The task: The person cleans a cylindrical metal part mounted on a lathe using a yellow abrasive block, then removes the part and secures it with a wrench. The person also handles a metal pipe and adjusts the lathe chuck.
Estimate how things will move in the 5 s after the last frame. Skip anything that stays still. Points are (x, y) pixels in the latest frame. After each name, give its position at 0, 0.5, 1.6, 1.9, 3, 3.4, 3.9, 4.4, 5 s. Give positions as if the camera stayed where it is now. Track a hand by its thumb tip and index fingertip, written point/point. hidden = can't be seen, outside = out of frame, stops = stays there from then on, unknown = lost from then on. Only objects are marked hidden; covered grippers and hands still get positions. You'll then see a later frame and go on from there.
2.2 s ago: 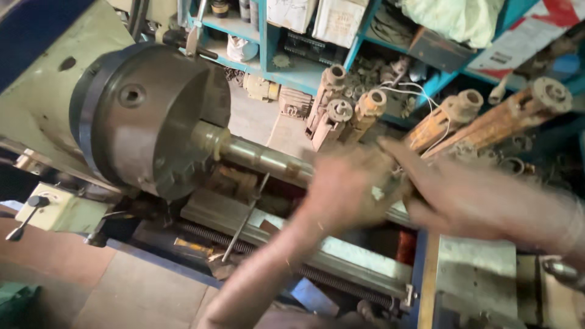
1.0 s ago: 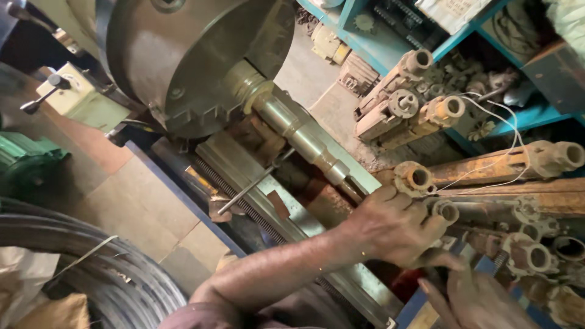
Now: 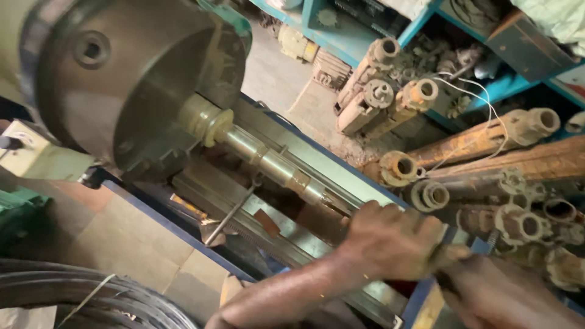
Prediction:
flat metal file with grey handle: (442, 277) (427, 264) (444, 290) (431, 277) (332, 206) (339, 202) (337, 202) (409, 271) (424, 280)
left hand: (459, 246)/(405, 236) (456, 252)/(411, 233) (468, 262)/(440, 233) (438, 257)/(409, 250) (444, 244)/(417, 229) (444, 232)/(425, 218) (437, 226)/(417, 214) (444, 243)/(422, 223) (445, 256)/(409, 238)
right hand: (448, 292)/(449, 273) (452, 285)/(452, 273) (444, 302)/(436, 285) (445, 300)/(440, 287) (414, 275)/(417, 266) (423, 267)/(433, 269) (415, 268)/(423, 262) (415, 271)/(433, 271) (424, 271)/(436, 273)

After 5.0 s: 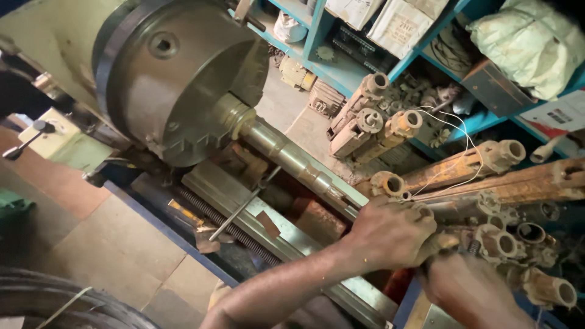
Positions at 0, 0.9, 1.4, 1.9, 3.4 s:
flat metal file with grey handle: (423, 268) (413, 255) (412, 268) (341, 181) (344, 183)
right hand: (422, 265)/(432, 269) (419, 265)/(433, 269) (410, 272)/(423, 269) (405, 260)/(419, 264) (409, 267)/(422, 266)

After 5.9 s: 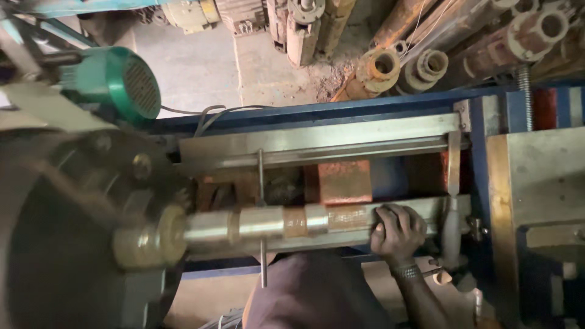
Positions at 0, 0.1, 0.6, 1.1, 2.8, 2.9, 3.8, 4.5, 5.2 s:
T-handle chuck key: (262, 206) (262, 206) (263, 186) (254, 254) outside outside outside outside outside
right hand: (381, 222)/(380, 208) (381, 224)/(382, 209) (381, 242)/(387, 223) (373, 247)/(375, 232) unknown

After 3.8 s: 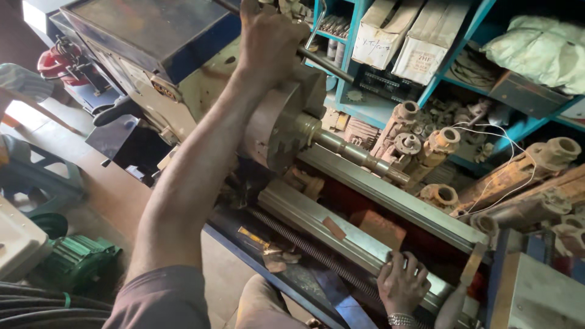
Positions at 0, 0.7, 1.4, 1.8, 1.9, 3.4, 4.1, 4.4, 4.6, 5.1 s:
T-handle chuck key: (291, 46) (263, 47) (257, 46) (259, 48) (259, 48) (259, 46) (260, 49) (275, 44) (290, 2) (319, 39)
left hand: (297, 49)/(297, 41) (275, 54)/(271, 46) (276, 46)/(266, 49) (275, 45)/(263, 47) (275, 45)/(262, 47) (279, 40)/(264, 44) (281, 43)/(265, 46) (276, 39)/(271, 33) (308, 28)/(300, 20) (266, 30)/(277, 17)
right hand: (390, 265)/(396, 255) (393, 262)/(398, 253) (393, 263)/(398, 253) (393, 262)/(399, 253) (393, 262)/(399, 254) (396, 263)/(403, 255) (398, 259)/(404, 252) (393, 235)/(404, 231) (354, 173)/(369, 166) (280, 76)/(313, 76)

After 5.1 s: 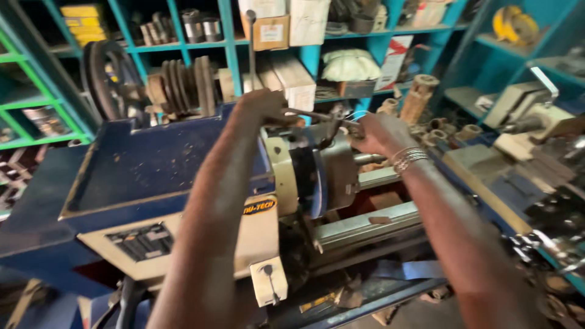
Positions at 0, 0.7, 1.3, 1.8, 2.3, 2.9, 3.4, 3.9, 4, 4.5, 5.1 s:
T-handle chuck key: (329, 119) (321, 117) (313, 126) (314, 133) (324, 144) (319, 134) (315, 138) (384, 96) (360, 108) (280, 153) (325, 134)
left hand: (302, 129)/(286, 122) (292, 120)/(276, 120) (284, 126)/(257, 128) (286, 146)/(256, 154) (298, 159)/(271, 176) (311, 142)/(302, 140) (314, 145)/(304, 148) (433, 117)/(368, 111) (418, 135)/(373, 116) (291, 128)/(265, 125) (364, 178)/(334, 182)
right hand: (348, 142)/(361, 132) (326, 120)/(351, 120) (325, 132)/(341, 127) (317, 127)/(324, 122) (367, 149)/(376, 122) (423, 247)/(436, 231) (395, 178)/(402, 158) (390, 176)/(385, 156) (390, 175)/(385, 153) (391, 170)/(389, 152) (388, 158)/(383, 153)

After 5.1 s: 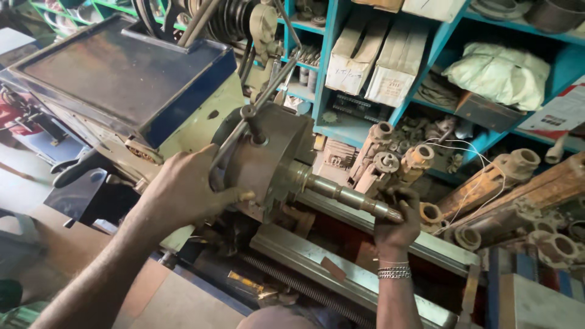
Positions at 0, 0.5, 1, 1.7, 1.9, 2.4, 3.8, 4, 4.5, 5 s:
T-handle chuck key: (248, 113) (248, 120) (247, 120) (238, 126) (252, 120) (261, 135) (249, 115) (259, 107) (254, 109) (247, 122)
left hand: (251, 200)/(215, 177) (266, 217)/(227, 164) (387, 139)/(395, 103) (300, 188)/(305, 171) (272, 92)/(256, 84) (316, 110)/(300, 99) (285, 78)/(262, 54) (239, 100)/(217, 52) (262, 83)/(229, 75) (273, 77)/(246, 76)
right hand: (402, 203)/(400, 192) (397, 200)/(389, 190) (404, 208)/(390, 196) (380, 280)/(390, 270) (386, 276)/(396, 270) (389, 275)/(396, 272) (385, 277)/(396, 275) (382, 273)/(394, 273) stops

